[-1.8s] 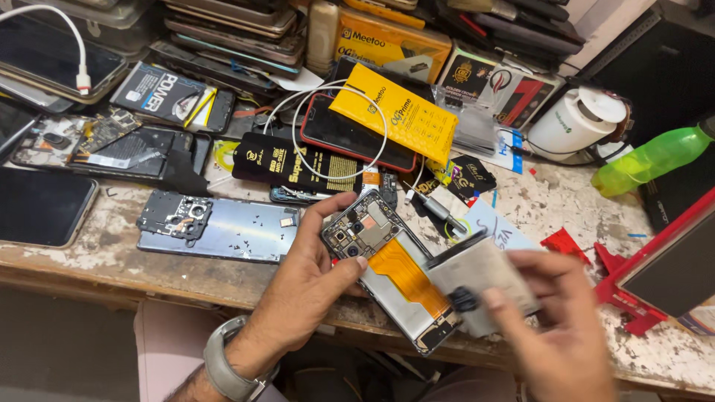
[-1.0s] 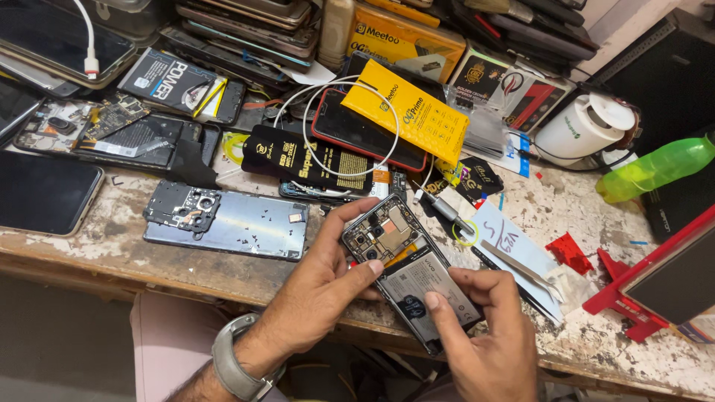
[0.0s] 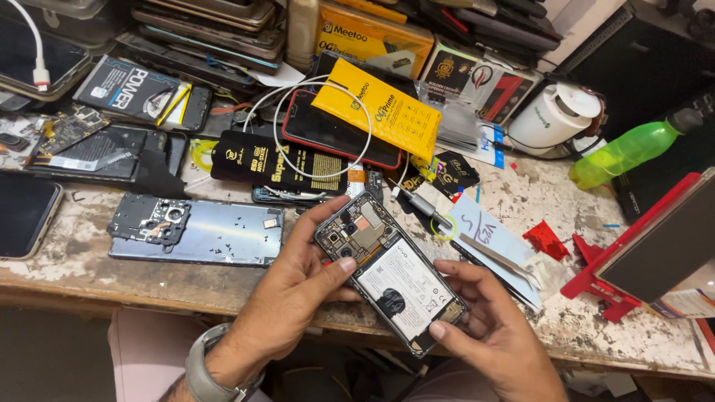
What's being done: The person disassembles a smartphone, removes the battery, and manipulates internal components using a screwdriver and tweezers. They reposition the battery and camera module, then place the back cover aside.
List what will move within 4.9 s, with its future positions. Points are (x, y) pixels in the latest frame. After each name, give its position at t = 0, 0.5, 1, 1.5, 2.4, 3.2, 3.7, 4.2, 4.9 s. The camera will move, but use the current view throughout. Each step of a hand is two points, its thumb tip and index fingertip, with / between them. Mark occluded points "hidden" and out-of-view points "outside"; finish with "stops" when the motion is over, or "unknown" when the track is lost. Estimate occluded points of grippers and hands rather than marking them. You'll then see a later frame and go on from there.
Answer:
opened smartphone chassis: (390, 271) (397, 278) (380, 285) (387, 307) (399, 315) (409, 326) (412, 325) (410, 329) (402, 328)
silver phone battery: (407, 290) (414, 294) (391, 307) (391, 327) (397, 342) (403, 355) (413, 360) (412, 359) (404, 355)
left hand: (353, 262)/(347, 202) (371, 286)/(348, 209) (385, 299)/(370, 237) (384, 317)/(377, 258) (388, 343)/(388, 293) (400, 343)/(398, 294) (396, 344)/(398, 281) (403, 348)/(404, 294) (398, 345)/(397, 289)
right hand: (439, 329)/(444, 270) (435, 328)/(446, 272) (421, 310)/(423, 284) (417, 316)/(419, 286) (419, 305)/(423, 280) (400, 319)/(415, 270) (402, 320)/(424, 255) (404, 316)/(430, 249) (420, 317)/(434, 247)

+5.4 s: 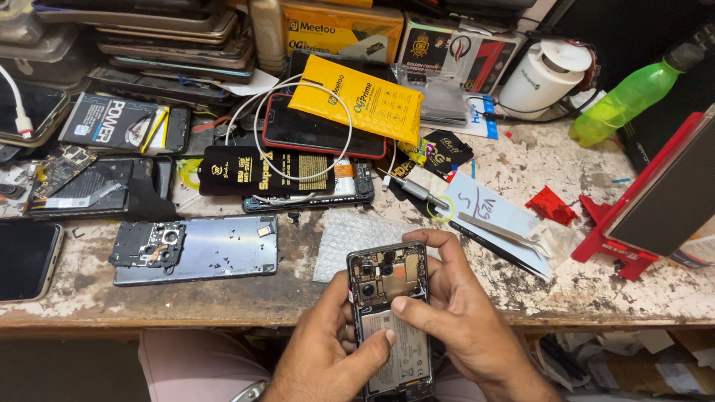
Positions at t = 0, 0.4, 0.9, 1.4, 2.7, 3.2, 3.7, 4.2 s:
opened smartphone chassis: (392, 316) (393, 322) (400, 324) (399, 331) (368, 268) (409, 233) (394, 252) (379, 256)
silver phone battery: (397, 345) (396, 351) (400, 352) (400, 359) (387, 280) (428, 240) (415, 259) (397, 265)
left hand: (388, 336)/(382, 275) (387, 344)/(385, 280) (392, 351)/(385, 281) (390, 354)/(383, 288) (372, 273)/(343, 225) (351, 299)/(332, 243) (364, 333)/(352, 299) (358, 319)/(343, 278)
right hand: (400, 304)/(407, 240) (405, 289)/(401, 255) (409, 276)/(407, 263) (411, 291)/(405, 256) (379, 328)/(392, 258) (428, 290)/(423, 231) (423, 303)/(407, 249) (396, 312)/(380, 248)

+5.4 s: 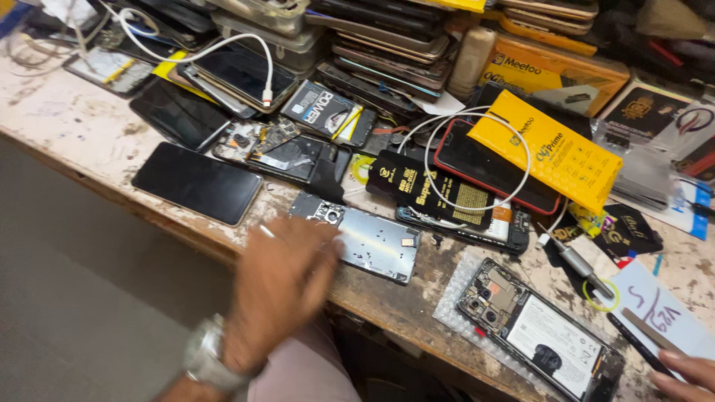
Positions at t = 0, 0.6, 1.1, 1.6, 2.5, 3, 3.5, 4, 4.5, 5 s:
black motherboard cover plate: (316, 211) (295, 223) (294, 192) (275, 174) (487, 291) (519, 287) (509, 284) (523, 306) (518, 302) (525, 303)
left hand: (341, 248)/(337, 238) (314, 228)/(294, 207) (288, 201)/(283, 196) (251, 156)/(259, 180) (466, 274)/(471, 268) (484, 291)/(498, 268) (477, 286)/(488, 263) (482, 295)/(501, 276) (487, 289)/(494, 271) (490, 291)/(501, 268)
right hand: (624, 378)/(631, 348) (626, 400)/(613, 380) (594, 401)/(578, 377) (558, 373)/(562, 355) (526, 295)/(520, 285) (567, 294)/(554, 280) (564, 295)/(552, 271) (562, 325)/(532, 310) (570, 300)/(518, 300) (575, 313)/(536, 297)

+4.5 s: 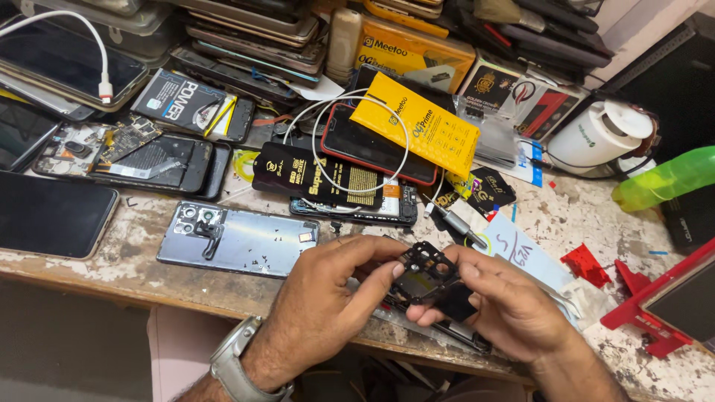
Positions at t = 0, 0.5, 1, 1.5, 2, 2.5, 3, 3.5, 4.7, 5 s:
black motherboard cover plate: (426, 276) (432, 276) (420, 265) (397, 266) (396, 264) (400, 265) (397, 264) (400, 263) (418, 269) (398, 268)
left hand: (396, 270)/(402, 250) (399, 271)/(407, 248) (347, 292)/(360, 255) (352, 293)/(362, 256) (358, 296)/(366, 261) (361, 304)/(367, 271) (363, 306)/(368, 269) (371, 252)/(369, 241) (344, 247)/(350, 218) (349, 288)/(358, 248)
right hand: (468, 265)/(427, 272) (474, 275)/(442, 266) (429, 303)/(433, 259) (400, 311)/(397, 273) (403, 306)/(396, 272) (404, 306)/(392, 267) (407, 308)/(392, 263) (405, 309)/(403, 267) (424, 307)/(419, 271) (409, 309)/(399, 273)

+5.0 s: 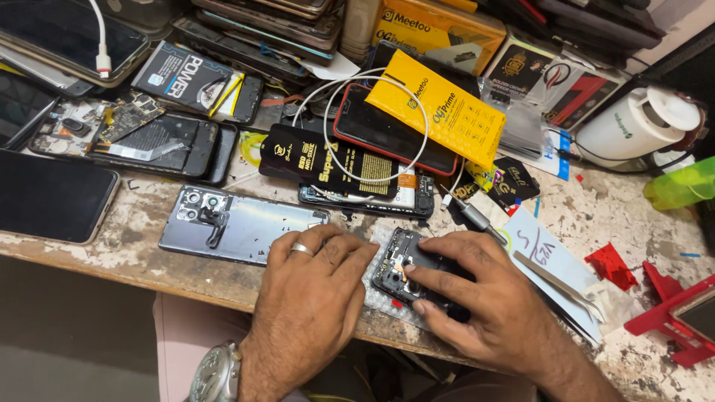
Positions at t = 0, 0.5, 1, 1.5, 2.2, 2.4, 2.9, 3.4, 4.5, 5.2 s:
opened smartphone chassis: (431, 281) (431, 281) (431, 281) (431, 281) (431, 281) (431, 281) (431, 281) (431, 281) (458, 308) (436, 315)
silver phone battery: hidden hidden hidden (456, 304) (456, 304) (456, 304) (456, 304) (456, 304) (490, 349) (455, 387)
black motherboard cover plate: (411, 266) (408, 264) (404, 261) (411, 266) (411, 266) (412, 264) (412, 263) (414, 264) (415, 270) (437, 250)
left hand: (358, 285)/(369, 243) (362, 289)/(375, 258) (370, 288)/(381, 246) (377, 290)/(385, 248) (379, 290)/(386, 249) (380, 289)/(387, 246) (382, 287)/(387, 249) (386, 287)/(392, 248) (384, 294)/(381, 259) (430, 291)/(429, 254)
right hand: (421, 310)/(413, 272) (415, 306)/(405, 269) (414, 307)/(401, 272) (430, 266)/(418, 242) (431, 276)/(430, 248) (422, 283)/(429, 249) (420, 283)/(429, 247) (420, 319)/(431, 251) (440, 254)/(430, 250) (479, 265)/(473, 245)

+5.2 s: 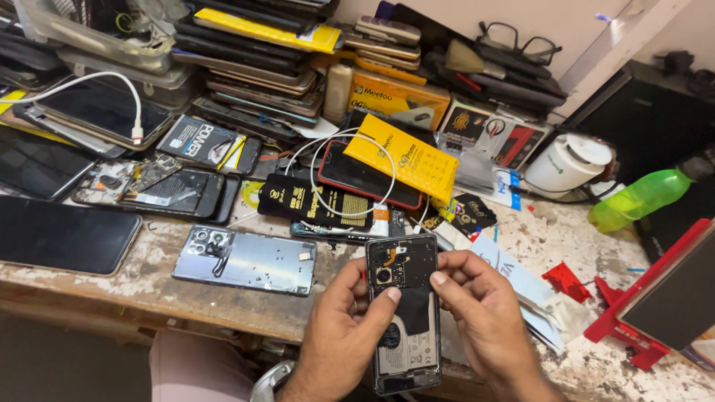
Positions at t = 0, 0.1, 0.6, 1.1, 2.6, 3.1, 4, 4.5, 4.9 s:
opened smartphone chassis: (403, 314) (402, 321) (402, 344) (399, 348) (394, 369) (386, 374) (394, 377) (383, 379) (381, 376)
silver phone battery: (407, 341) (405, 347) (414, 377) (410, 381) hidden hidden hidden hidden hidden
black motherboard cover plate: (402, 265) (402, 270) (409, 298) (406, 302) (402, 333) (394, 337) (399, 350) (389, 344) (387, 340)
left hand: (396, 293)/(395, 266) (396, 297)/(394, 272) (399, 324)/(399, 294) (397, 326)/(397, 302) (398, 360)/(396, 319) (396, 353)/(391, 332) (398, 370)/(386, 339) (388, 361)/(379, 335) (385, 356)/(377, 335)
right hand: (438, 276)/(433, 262) (436, 285)/(434, 262) (410, 306)/(410, 275) (406, 309)/(405, 278) (424, 317)/(424, 308) (431, 335)/(427, 320) (427, 342)/(422, 333) (430, 335)/(417, 324) (423, 327)/(414, 318)

